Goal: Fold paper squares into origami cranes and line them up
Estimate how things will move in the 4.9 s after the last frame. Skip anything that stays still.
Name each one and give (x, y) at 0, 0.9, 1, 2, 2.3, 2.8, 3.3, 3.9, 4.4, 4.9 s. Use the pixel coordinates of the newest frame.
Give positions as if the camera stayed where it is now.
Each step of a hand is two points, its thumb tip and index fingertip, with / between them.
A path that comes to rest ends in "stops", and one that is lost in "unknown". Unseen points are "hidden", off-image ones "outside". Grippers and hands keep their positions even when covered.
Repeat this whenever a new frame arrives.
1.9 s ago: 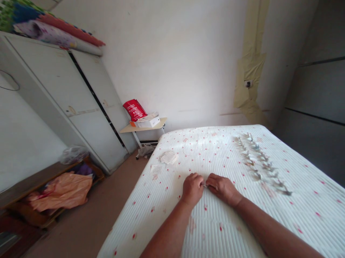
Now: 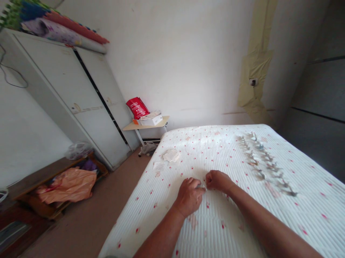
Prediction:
left hand: (200, 194)/(205, 194) (202, 195)/(207, 193) (202, 195)/(207, 193) (202, 196)/(206, 193) (207, 189)/(205, 192) (201, 188)/(204, 187) (202, 187)/(204, 185) (202, 187)/(205, 186) (211, 192)/(206, 187) (206, 191)/(207, 189)
right hand: (211, 186)/(209, 186) (210, 186)/(208, 186) (211, 186)/(208, 186) (213, 186)/(210, 182) (215, 184)/(211, 182) (215, 186)/(209, 181) (216, 186)/(207, 179) (217, 184)/(205, 183) (218, 183)/(207, 181) (215, 185)/(207, 185)

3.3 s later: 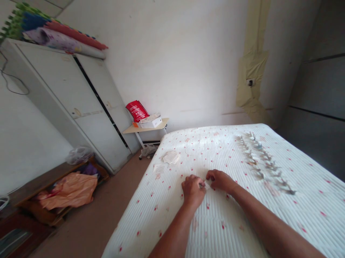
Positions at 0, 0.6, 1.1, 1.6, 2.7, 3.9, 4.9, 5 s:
left hand: (202, 188)/(204, 186) (202, 188)/(205, 187) (211, 193)/(206, 188) (206, 192)/(207, 190) (202, 192)/(207, 190) (200, 194)/(205, 189) (202, 196)/(208, 188) (202, 196)/(208, 188)
right hand: (216, 186)/(207, 180) (216, 184)/(205, 184) (218, 184)/(207, 182) (215, 185)/(206, 186) (211, 186)/(208, 188) (211, 183)/(211, 185) stops

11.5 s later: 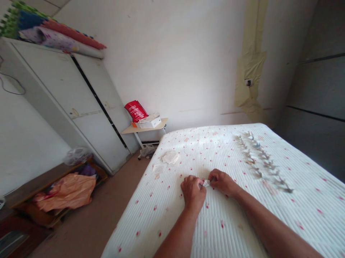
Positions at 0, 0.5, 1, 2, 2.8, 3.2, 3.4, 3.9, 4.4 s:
right hand: (215, 183)/(211, 183) (211, 183)/(209, 183) (206, 183)/(206, 186) (208, 186)/(208, 191) (208, 184)/(207, 187) stops

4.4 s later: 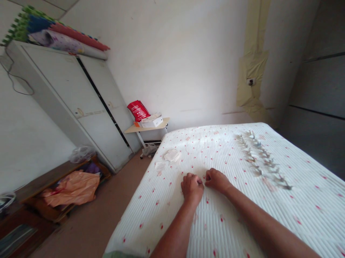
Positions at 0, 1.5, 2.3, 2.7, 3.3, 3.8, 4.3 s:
left hand: (199, 184)/(200, 184) (199, 184)/(201, 184) (198, 184)/(200, 185) (197, 186)/(201, 185) (204, 189)/(205, 184) (202, 187)/(204, 186) (199, 183)/(200, 182)

